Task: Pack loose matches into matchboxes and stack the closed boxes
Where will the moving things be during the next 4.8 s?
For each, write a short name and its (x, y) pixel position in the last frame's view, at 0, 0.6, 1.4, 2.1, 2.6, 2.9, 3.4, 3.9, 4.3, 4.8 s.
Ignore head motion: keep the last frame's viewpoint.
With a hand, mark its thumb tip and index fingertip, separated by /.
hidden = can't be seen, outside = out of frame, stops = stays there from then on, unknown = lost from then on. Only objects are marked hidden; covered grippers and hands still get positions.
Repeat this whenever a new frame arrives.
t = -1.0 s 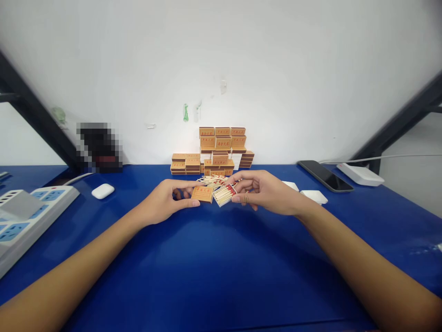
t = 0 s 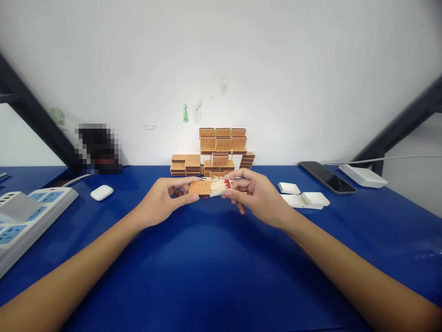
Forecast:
orange matchbox sleeve: (200, 188) (198, 185) (205, 189) (217, 198) (217, 199) (208, 204) (191, 190) (171, 161) (178, 157) (178, 160)
left hand: (201, 196)/(201, 180) (195, 177)/(199, 172) (199, 183)/(205, 174) (212, 195)/(216, 181) (212, 194)/(217, 186) (224, 206)/(226, 197) (200, 195)/(195, 181) (180, 167)/(162, 159) (183, 165)/(171, 156) (193, 185)/(190, 189)
right hand: (222, 191)/(227, 181) (218, 192)/(225, 182) (214, 200)/(210, 182) (203, 217)/(218, 173) (201, 216)/(218, 173) (200, 238)/(211, 175) (213, 216)/(209, 177) (220, 207)/(214, 196) (226, 197)/(222, 193) (274, 160)/(272, 166)

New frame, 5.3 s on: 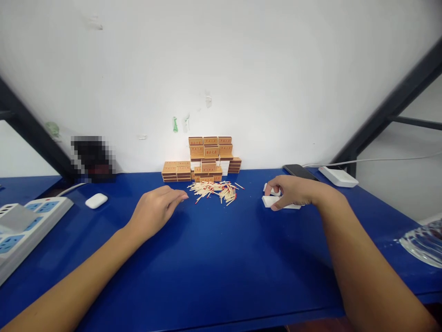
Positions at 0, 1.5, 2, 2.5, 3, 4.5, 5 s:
white matchbox tray: (272, 201) (209, 221) stops
bunch of red-tipped matches: hidden (228, 198) (231, 198) (228, 201) (226, 206) (210, 220) (210, 222)
left hand: (186, 200)/(186, 201) (208, 230)/(203, 218) (208, 228)/(204, 217) (208, 229)/(203, 217) (208, 229)/(204, 217) (210, 231)/(205, 220) (209, 231)/(204, 216)
right hand: (275, 208)/(268, 198) (234, 201)/(225, 195) (232, 200)/(228, 200) (227, 205)/(226, 203) (227, 206)/(230, 207) (208, 216)/(213, 223) (220, 214)/(224, 217)

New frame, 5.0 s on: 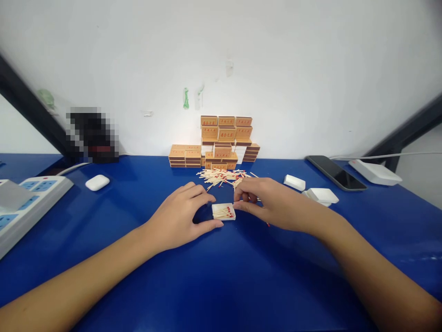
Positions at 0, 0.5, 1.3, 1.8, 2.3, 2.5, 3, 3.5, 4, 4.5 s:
left hand: (222, 223)/(215, 205) (217, 213)/(213, 216) (217, 211)/(219, 213) (222, 222)/(217, 207) (221, 219)/(221, 206) (221, 218)/(221, 204) (219, 216)/(219, 204) (218, 214)/(217, 201) (218, 219)/(217, 206) (218, 218)/(217, 206)
right hand: (236, 204)/(241, 208) (227, 210)/(231, 215) (233, 195)/(237, 201) (224, 200)/(231, 205) (235, 194)/(237, 201) (245, 194)/(247, 196) (239, 194)/(243, 202) (246, 184)/(246, 188) (253, 196)/(258, 200) (249, 195)/(255, 200)

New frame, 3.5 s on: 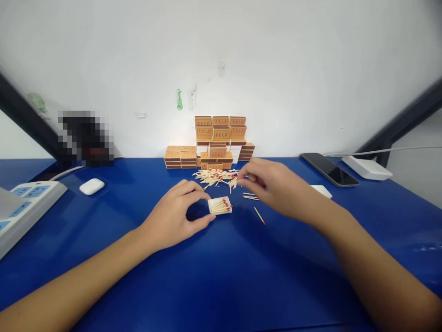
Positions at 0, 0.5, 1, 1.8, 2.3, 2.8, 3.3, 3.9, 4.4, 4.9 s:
small bunch of red-tipped matches: (250, 196) (248, 197) (243, 196) (245, 196) (222, 210) (220, 212) hidden hidden hidden hidden
right hand: (241, 184)/(241, 188) (249, 195)/(253, 199) (245, 194)/(251, 200) (246, 191)/(252, 202) (226, 202)/(227, 210) (226, 205)/(227, 213) (256, 214)/(263, 218) (242, 193)/(244, 196) (229, 201)/(230, 207) (237, 181)/(234, 183)

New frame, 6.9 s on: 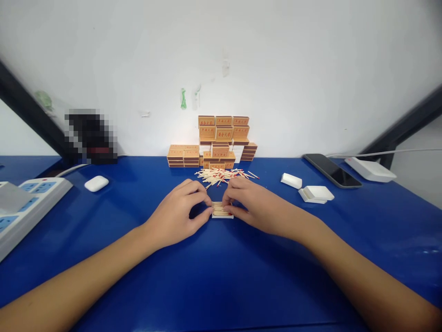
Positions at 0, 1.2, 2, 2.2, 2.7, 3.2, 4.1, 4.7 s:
left hand: (210, 208)/(213, 209) (217, 213)/(222, 211) (217, 214)/(220, 213) (218, 214)/(221, 213) (221, 223)/(226, 218) (222, 227)/(227, 214) (219, 220)/(217, 208) (219, 221)/(216, 209)
right hand: (227, 207)/(226, 211) (237, 193)/(240, 201) (241, 187)/(238, 190) (237, 187)/(226, 186) (234, 185)/(235, 190) (234, 188)/(235, 193) (236, 208)/(239, 208) (231, 203)/(230, 207)

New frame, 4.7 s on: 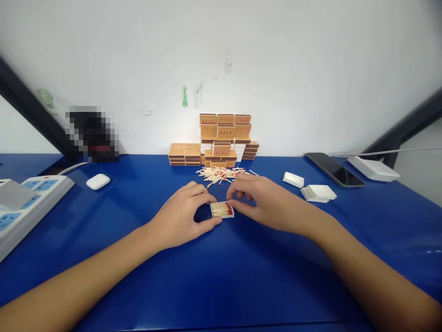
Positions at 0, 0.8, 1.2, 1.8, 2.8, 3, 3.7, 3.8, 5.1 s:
small bunch of red-tipped matches: hidden (242, 190) (238, 190) (230, 194) hidden hidden hidden hidden hidden
small bunch of red-tipped matches: hidden hidden hidden hidden (244, 176) (244, 177) (244, 181) (245, 182) (224, 207)
right hand: (233, 202)/(231, 206) (246, 186)/(250, 193) (241, 188)/(244, 190) (236, 191)/(240, 201) (247, 173)/(251, 182) (251, 173)/(241, 175) (248, 180)/(248, 182) (249, 180)/(251, 184) (232, 200)/(235, 206)

